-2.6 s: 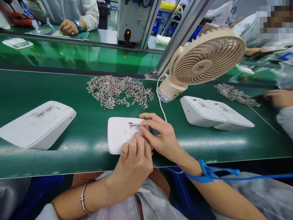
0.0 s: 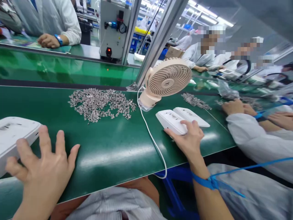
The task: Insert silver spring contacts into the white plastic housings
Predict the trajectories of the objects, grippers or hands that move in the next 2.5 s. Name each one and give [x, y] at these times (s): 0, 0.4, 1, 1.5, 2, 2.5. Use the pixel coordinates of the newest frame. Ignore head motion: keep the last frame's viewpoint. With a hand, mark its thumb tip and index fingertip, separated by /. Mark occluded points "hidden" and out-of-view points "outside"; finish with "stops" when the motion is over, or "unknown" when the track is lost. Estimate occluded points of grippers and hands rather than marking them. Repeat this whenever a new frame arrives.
white plastic housing: [172, 122] [143, 153] [91, 161] [99, 152] [102, 149] [102, 148]
left hand: [80, 149]/[63, 127] [113, 169]/[115, 152] [118, 172]/[115, 150] [123, 160]/[120, 140] [125, 157]/[121, 138] [126, 158]/[121, 138]
right hand: [166, 128]/[179, 122] [147, 168]/[152, 143] [133, 111]/[130, 111] stops

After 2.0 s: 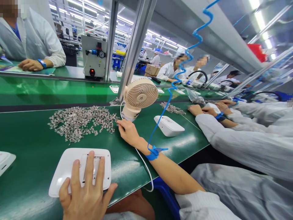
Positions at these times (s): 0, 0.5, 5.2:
right hand: [120, 125]/[115, 125] [119, 125]/[115, 126] [114, 134]/[112, 137]

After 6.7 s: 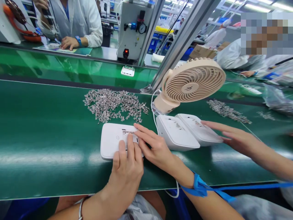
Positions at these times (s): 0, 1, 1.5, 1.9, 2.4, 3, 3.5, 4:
white plastic housing: [121, 142] [120, 143] [119, 146] [120, 147] [119, 149] [113, 146] [109, 149] [106, 150]
left hand: [137, 155]/[136, 141] [140, 154]/[136, 139] [140, 155]/[135, 139] [142, 155]/[134, 141] [141, 156]/[133, 141] [136, 153]/[128, 140] [135, 156]/[127, 141] [127, 161]/[124, 145]
right hand: [140, 139]/[131, 135] [135, 135]/[131, 135] [133, 135]/[130, 136] [133, 135]/[128, 136] [133, 136]/[127, 137] [127, 135]/[126, 136] [125, 137]/[124, 140] [123, 138]/[119, 139]

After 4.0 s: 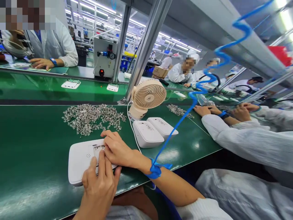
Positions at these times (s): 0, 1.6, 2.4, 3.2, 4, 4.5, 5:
white plastic housing: [92, 161] [87, 161] outside hidden hidden hidden hidden
white plastic housing: [147, 134] [147, 134] hidden [98, 160] [108, 158] stops
left hand: [113, 170]/[108, 154] [116, 169]/[111, 160] [81, 167]/[59, 148] [102, 180]/[90, 174] [131, 177]/[118, 158] [129, 176]/[120, 155] [130, 170]/[120, 151]
right hand: [107, 147]/[104, 150] [114, 154]/[106, 152] unknown

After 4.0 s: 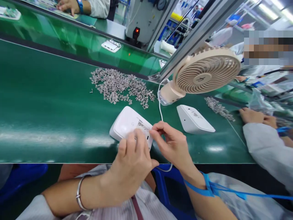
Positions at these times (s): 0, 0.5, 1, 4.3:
white plastic housing: [195, 120] [195, 120] [195, 120] [133, 137]
left hand: [151, 152]/[142, 131] [148, 150]/[145, 130] [151, 146]/[146, 126] [127, 142]/[143, 137]
right hand: [152, 129]/[153, 134] [151, 127]/[148, 130] [151, 127]/[148, 130] [155, 98]/[150, 97]

